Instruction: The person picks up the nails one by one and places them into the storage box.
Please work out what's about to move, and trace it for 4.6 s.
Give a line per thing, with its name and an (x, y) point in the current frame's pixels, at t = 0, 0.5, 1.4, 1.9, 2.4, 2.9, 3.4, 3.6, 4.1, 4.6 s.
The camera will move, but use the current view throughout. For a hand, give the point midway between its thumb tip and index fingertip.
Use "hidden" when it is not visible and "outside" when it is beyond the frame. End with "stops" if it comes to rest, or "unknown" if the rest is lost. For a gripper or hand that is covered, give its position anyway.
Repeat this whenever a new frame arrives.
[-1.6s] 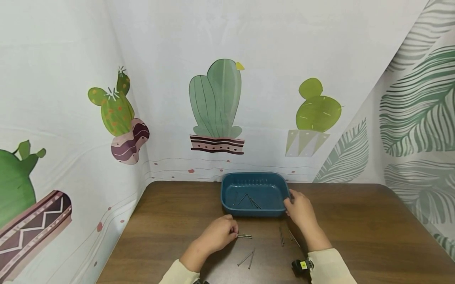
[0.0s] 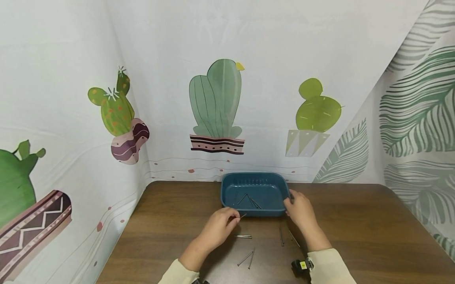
silver metal nail: (242, 216) (238, 211) (235, 195) (236, 187) (238, 182) (239, 182) (248, 206) stops
left hand: (241, 221) (239, 215) (236, 197) (238, 189) (242, 185) (242, 183) (243, 176) (244, 177) (243, 179) (242, 186)

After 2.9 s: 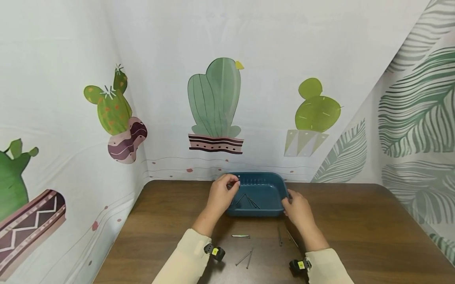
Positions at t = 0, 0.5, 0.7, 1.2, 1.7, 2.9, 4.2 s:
silver metal nail: (237, 181) (246, 206) stops
left hand: (241, 183) (242, 176) (242, 177) (242, 179) (241, 186) (244, 220) (241, 236)

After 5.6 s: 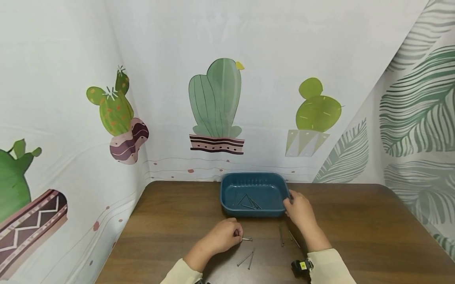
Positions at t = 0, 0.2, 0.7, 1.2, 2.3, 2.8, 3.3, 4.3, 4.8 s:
silver metal nail: (245, 238) (245, 238) (245, 236) (245, 233) (245, 223) (245, 216) (244, 210) (241, 188) (240, 185)
left hand: (242, 240) (243, 240) (242, 239) (242, 236) (245, 225) (244, 220) (243, 213) (243, 190) (243, 187)

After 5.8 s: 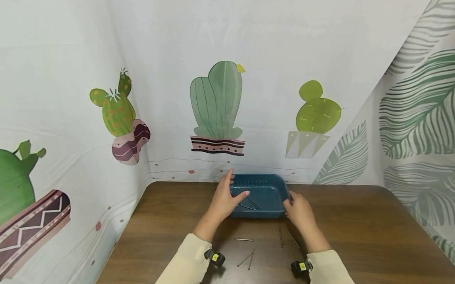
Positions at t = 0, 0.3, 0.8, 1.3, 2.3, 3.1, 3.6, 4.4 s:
left hand: (242, 180) (242, 181) (241, 184) (244, 194) (246, 233) (244, 242) stops

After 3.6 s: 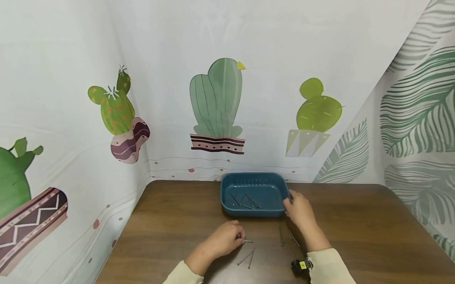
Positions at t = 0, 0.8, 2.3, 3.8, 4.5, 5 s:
silver metal nail: (247, 241) (245, 237) (242, 231) (239, 202) (240, 186) (241, 182)
left hand: (245, 242) (243, 239) (243, 233) (243, 204) (244, 187) (244, 182)

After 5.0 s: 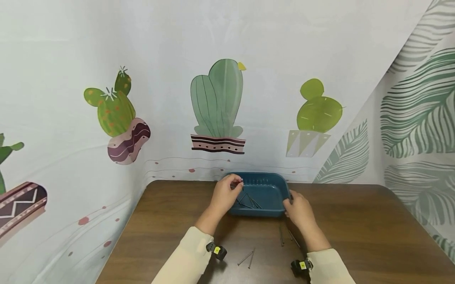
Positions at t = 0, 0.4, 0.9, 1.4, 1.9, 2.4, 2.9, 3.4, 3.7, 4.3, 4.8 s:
silver metal nail: (242, 183) (243, 183) (242, 205) stops
left hand: (244, 183) (245, 182) (244, 174) (244, 175) (244, 178) (243, 185) (245, 203) (246, 229) (245, 241) (241, 258) (240, 261)

